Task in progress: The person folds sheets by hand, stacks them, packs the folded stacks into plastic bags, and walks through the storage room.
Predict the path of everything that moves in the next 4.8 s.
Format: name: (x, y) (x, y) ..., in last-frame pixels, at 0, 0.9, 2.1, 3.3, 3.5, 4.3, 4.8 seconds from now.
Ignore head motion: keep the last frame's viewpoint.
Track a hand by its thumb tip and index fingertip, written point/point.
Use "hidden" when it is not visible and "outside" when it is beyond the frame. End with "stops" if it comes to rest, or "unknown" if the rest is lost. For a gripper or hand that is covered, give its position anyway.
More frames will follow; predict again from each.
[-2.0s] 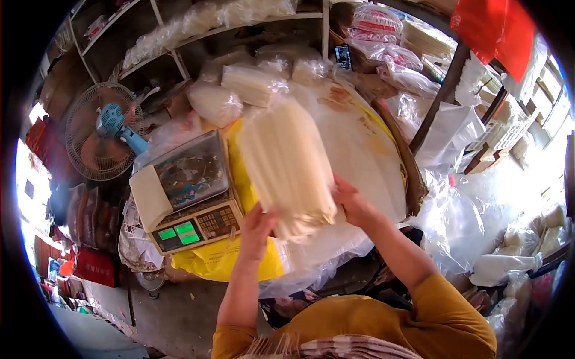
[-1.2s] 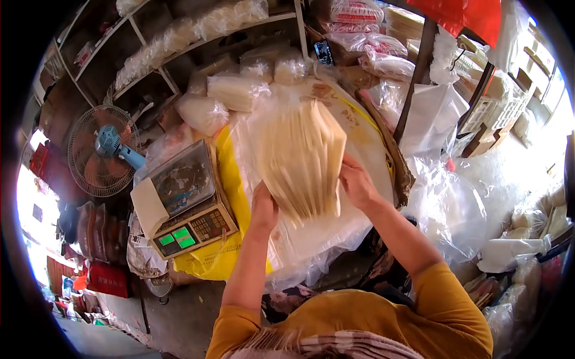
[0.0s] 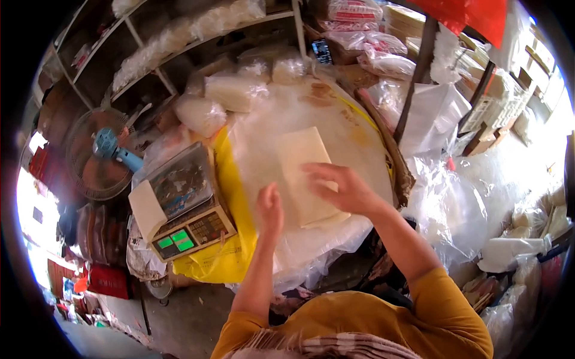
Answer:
stack of folded cream sheets: (311, 177) (311, 177) (311, 177) (311, 177) (311, 177) (311, 177) (335, 197)
clear plastic bag: (433, 118) (434, 127) (326, 257) (332, 271) (330, 249) (332, 221) (356, 225)
left hand: (275, 194)/(274, 184) (328, 223)/(332, 210) (325, 260)/(324, 264) (303, 257)/(305, 264) (272, 224)/(272, 225) (309, 225)/(311, 214) (313, 195)/(305, 173)
right hand: (313, 190)/(303, 170) (422, 153)/(427, 158) (341, 265)/(350, 261) (368, 271)/(370, 264) (381, 195)/(374, 194) (355, 208)/(348, 205) (360, 209)/(347, 202)

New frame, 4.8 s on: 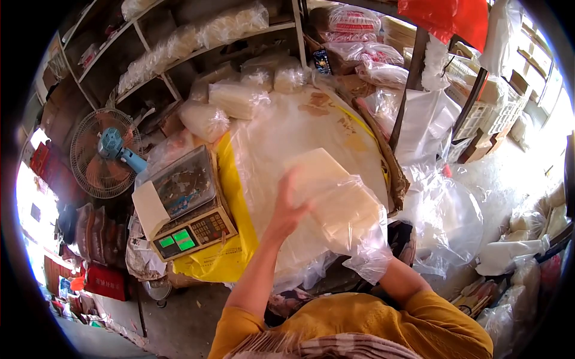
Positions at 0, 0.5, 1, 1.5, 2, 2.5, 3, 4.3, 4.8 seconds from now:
stack of folded cream sheets: (332, 197) (306, 175) (312, 174) (307, 154) (292, 171) stops
clear plastic bag: (352, 223) (304, 168) (312, 167) (308, 155) (290, 175) (295, 178) (295, 180) (294, 176) (299, 178)
left hand: (312, 194)/(304, 174) (283, 191)/(285, 189) (303, 202)/(303, 197) (292, 128)/(302, 118) (293, 241)/(300, 235) (309, 237)/(309, 227) (306, 239)/(311, 237) (306, 225)/(304, 224) (290, 222)/(287, 212)
right hand: (355, 208)/(344, 201) (334, 173)/(337, 173) (329, 194)/(328, 189) (341, 174)/(335, 164) (335, 241)/(330, 235) (317, 223)/(315, 218) (318, 246)/(326, 245) (316, 224)/(315, 217) (402, 160)/(404, 156)

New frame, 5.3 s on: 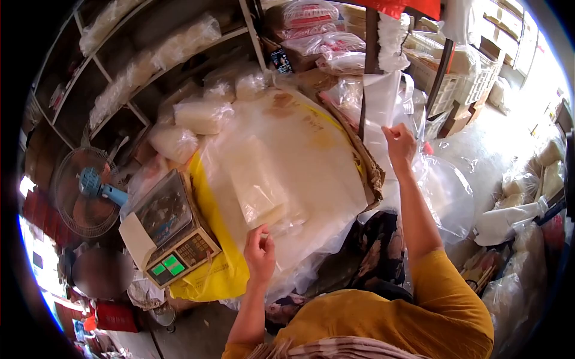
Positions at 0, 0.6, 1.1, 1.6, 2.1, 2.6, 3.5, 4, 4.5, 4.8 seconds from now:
stack of folded cream sheets: (256, 182) (256, 182) (256, 182) (256, 182) (256, 182) (256, 182) (256, 182) (258, 175) (266, 178) (258, 213)
clear plastic bag: (260, 188) (254, 190) (254, 190) (254, 190) (254, 190) (254, 190) (254, 190) (257, 176) (266, 180) (258, 214)
clear plastic bag: (388, 112) (311, 219) (296, 240) (302, 250) (288, 268) (266, 246) (264, 154) (260, 167) (265, 168) (251, 195)
left hand: (270, 239)/(267, 228) (286, 236)/(288, 232) (279, 247)/(274, 246) (262, 246)/(264, 251) (271, 267)/(272, 271) (213, 235)/(211, 224) (213, 188)/(219, 179) (245, 179)/(240, 169) (245, 192)/(253, 191) (217, 140)/(220, 134)
right hand: (385, 130)/(390, 134) (334, 240)/(330, 232) (311, 247)/(318, 243) (323, 230)/(323, 210) (322, 259)/(329, 257) (315, 192)/(306, 190) (307, 138)/(292, 138) (277, 142)/(273, 140) (274, 180)/(272, 177) (270, 135)/(268, 129)

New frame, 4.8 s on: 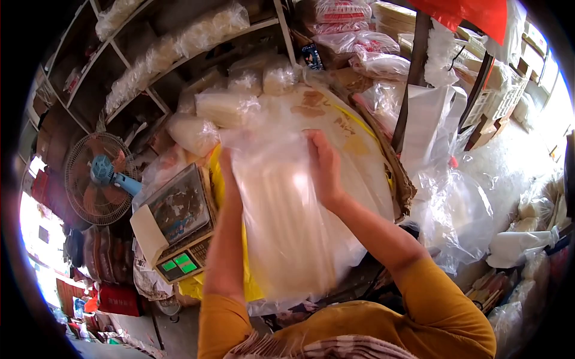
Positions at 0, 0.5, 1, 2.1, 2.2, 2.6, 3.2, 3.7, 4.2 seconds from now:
stack of folded cream sheets: (283, 224) (283, 192) (283, 192) (283, 192) (283, 192) (283, 192) (283, 192) (283, 192) (287, 181)
clear plastic bag: (283, 226) (284, 194) (284, 194) (284, 194) (284, 194) (284, 194) (284, 194) (284, 194) (288, 182)
clear plastic bag: (280, 211) (285, 190) (286, 193) (287, 201) (288, 203) (289, 198) (283, 194) (284, 196) (292, 184)
left hand: (244, 142)/(247, 135) (271, 230)/(273, 223) (299, 248)/(304, 239) (305, 259)/(307, 259) (300, 260)/(301, 259) (274, 248)/(270, 242) (297, 242)/(295, 239) (299, 246)/(300, 242) (258, 169)/(267, 168)
right hand: (306, 144)/(305, 138) (333, 254)/(328, 243) (304, 259)/(298, 257) (312, 268)/(323, 262) (319, 268)/(329, 263) (314, 250)/(313, 240) (309, 246)/(307, 236) (310, 246)/(308, 238) (293, 170)/(299, 169)

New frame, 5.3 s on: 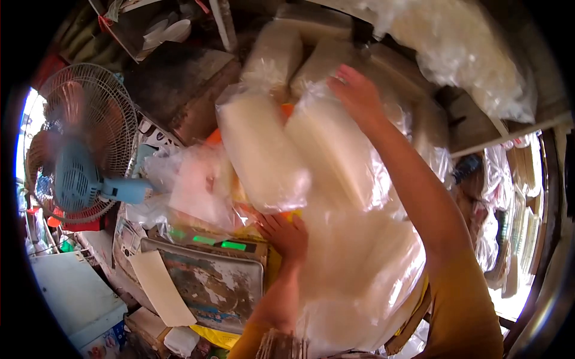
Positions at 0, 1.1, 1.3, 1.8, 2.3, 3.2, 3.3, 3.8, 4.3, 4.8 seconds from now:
bagged pack of cream sheets: (272, 57) (268, 52) (290, 48) (271, 42) (263, 45) stops
bagged pack of cream sheets: (322, 65) (322, 65) (322, 65) (322, 65) (321, 59) (302, 66) (303, 69) (294, 61) stops
bagged pack of cream sheets: (390, 101) (390, 101) (390, 101) (390, 101) (390, 101) (390, 101) (390, 101) (390, 101) (384, 105) (327, 76)
right hand: (328, 78)/(340, 69) (270, 52)/(279, 56) (318, 47)/(313, 47) (270, 55)/(272, 50) (310, 72)/(334, 58) (310, 44)/(324, 53) (307, 49)/(313, 58) (303, 63)/(319, 53) (395, 74)/(395, 77) (328, 66)/(344, 63)

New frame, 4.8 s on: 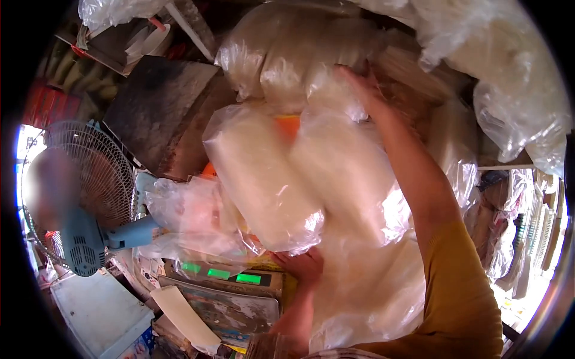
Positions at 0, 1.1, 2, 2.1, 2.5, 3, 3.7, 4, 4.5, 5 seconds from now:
bagged pack of cream sheets: (349, 175) (381, 147) hidden hidden hidden hidden (379, 89) stops
bagged pack of cream sheets: (454, 148) (454, 148) (454, 148) (460, 138) (450, 158) (419, 100) (488, 143) stops
bagged pack of cream sheets: (263, 178) (263, 178) (263, 178) (263, 178) (263, 178) (263, 178) (268, 176) (428, 204) (445, 111) (433, 114)
right hand: (337, 67)/(356, 58) (430, 146)/(423, 152) (429, 138)/(466, 117) (447, 152)/(469, 140) (491, 153)/(488, 156) (401, 125)/(421, 103) (296, 209)/(292, 203) (486, 228)/(480, 224) (437, 140)/(466, 129) (461, 127)/(458, 116)

